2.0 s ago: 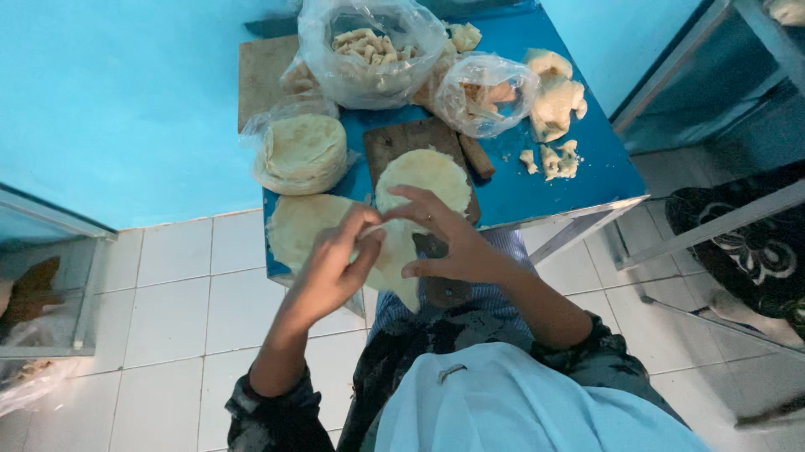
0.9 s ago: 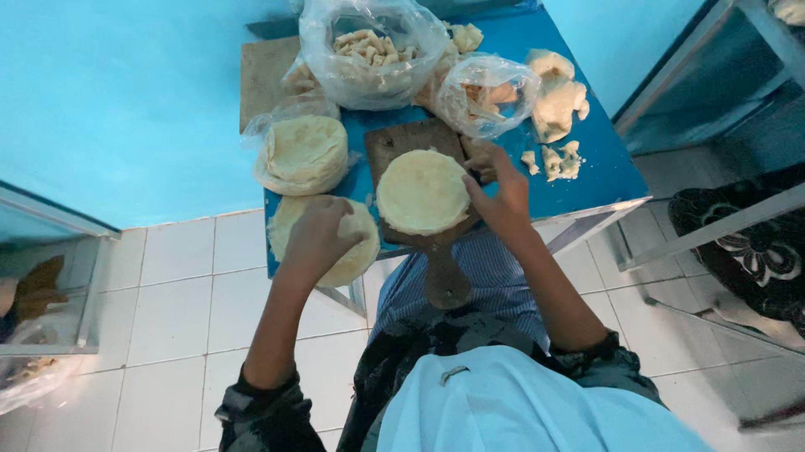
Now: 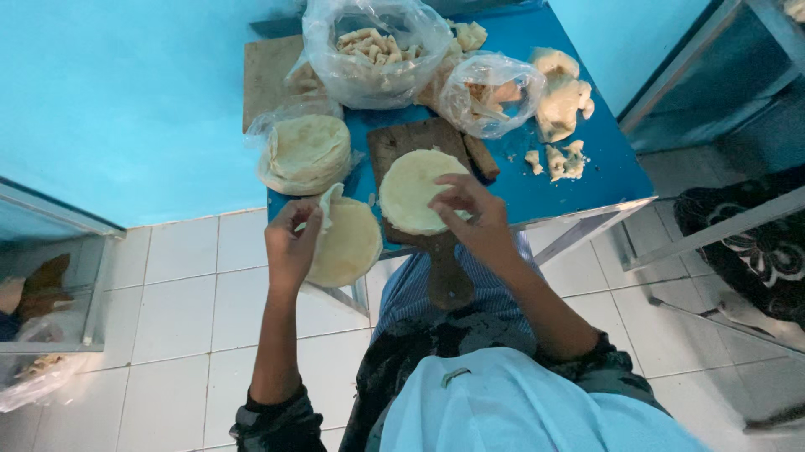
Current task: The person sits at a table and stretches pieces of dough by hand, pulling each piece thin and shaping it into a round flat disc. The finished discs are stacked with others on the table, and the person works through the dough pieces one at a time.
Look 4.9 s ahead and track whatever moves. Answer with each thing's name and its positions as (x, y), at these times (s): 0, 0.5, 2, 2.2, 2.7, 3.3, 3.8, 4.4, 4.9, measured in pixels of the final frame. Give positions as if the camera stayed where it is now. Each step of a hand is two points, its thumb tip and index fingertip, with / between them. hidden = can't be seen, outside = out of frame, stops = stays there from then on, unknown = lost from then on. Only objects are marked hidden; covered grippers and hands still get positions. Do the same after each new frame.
thin round dough sheet: (327, 213) (405, 219) (411, 238) (382, 228) (379, 243) (391, 253) (316, 234) (325, 237) (325, 237)
thin round dough sheet: hidden hidden hidden hidden hidden hidden (447, 226) (453, 248) (452, 222)
left hand: (318, 213)/(317, 208) (396, 217)/(396, 213) (394, 235)/(380, 230) (353, 238)/(333, 243) (365, 245)/(346, 221) (378, 226)/(376, 220) (282, 204)/(288, 207) (444, 262)/(446, 226) (415, 223)/(403, 210)
right hand: (433, 208)/(436, 179) (418, 210)/(433, 170) (449, 239)/(466, 213) (464, 223)/(482, 196) (422, 249)/(423, 199) (426, 242)/(428, 196) (467, 209)/(478, 169) (477, 238)/(470, 196) (472, 195)/(469, 146)

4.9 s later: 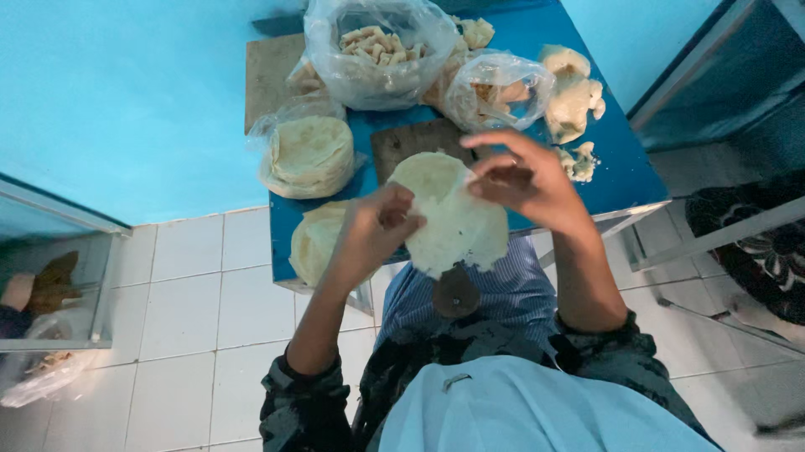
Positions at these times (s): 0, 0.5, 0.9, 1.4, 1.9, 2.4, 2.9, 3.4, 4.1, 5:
thin round dough sheet: (323, 239) (323, 239) (323, 239) (345, 237) (433, 238) (454, 237) (446, 262) (448, 271) (449, 273) (419, 263)
thin round dough sheet: (457, 229) (434, 200) (430, 195) stops
left hand: (419, 225)/(408, 212) (399, 184)/(396, 174) (398, 187)/(381, 167) (351, 236)/(344, 231) (393, 227)/(409, 214) (414, 249)/(416, 244) (435, 259)/(432, 249) (448, 260)/(447, 258) (452, 268)/(440, 272) (378, 250)/(369, 257)
right hand: (478, 197)/(475, 147) (438, 167)/(420, 130) (436, 178)/(423, 131) (441, 224)/(436, 195) (443, 232)/(452, 188) (494, 214)/(509, 176) (453, 251)/(465, 212) (463, 272)/(474, 235) (460, 271)/(474, 235) (495, 245)/(515, 207)

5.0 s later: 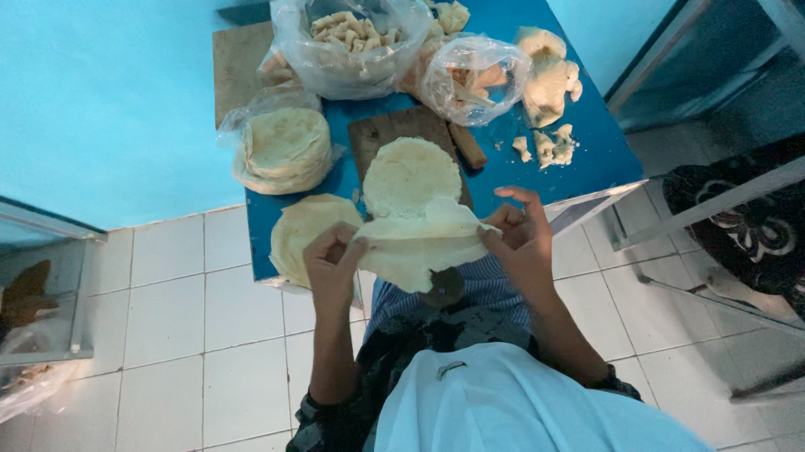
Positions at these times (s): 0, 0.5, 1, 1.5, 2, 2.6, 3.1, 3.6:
thin round dough sheet: (405, 254) (351, 235) (340, 228) (307, 237) (307, 237) (337, 227) (422, 238) (422, 194)
thin round dough sheet: (447, 226) (460, 211) (482, 250) (417, 175) (412, 183) (413, 179) (413, 179) hidden
left hand: (362, 242)/(354, 250) (304, 229)/(299, 233) (370, 231)/(351, 206) (392, 152)/(384, 145) (390, 223)/(392, 219) (323, 207)/(317, 203) (416, 255)/(407, 230) (395, 177)/(391, 153)
right hand: (480, 232)/(498, 193) (505, 213)/(530, 175) (500, 243)/(502, 183) (449, 148)/(453, 109) (460, 213)/(441, 201) (457, 218)/(447, 198) (444, 242)/(434, 187) (433, 163)/(424, 116)

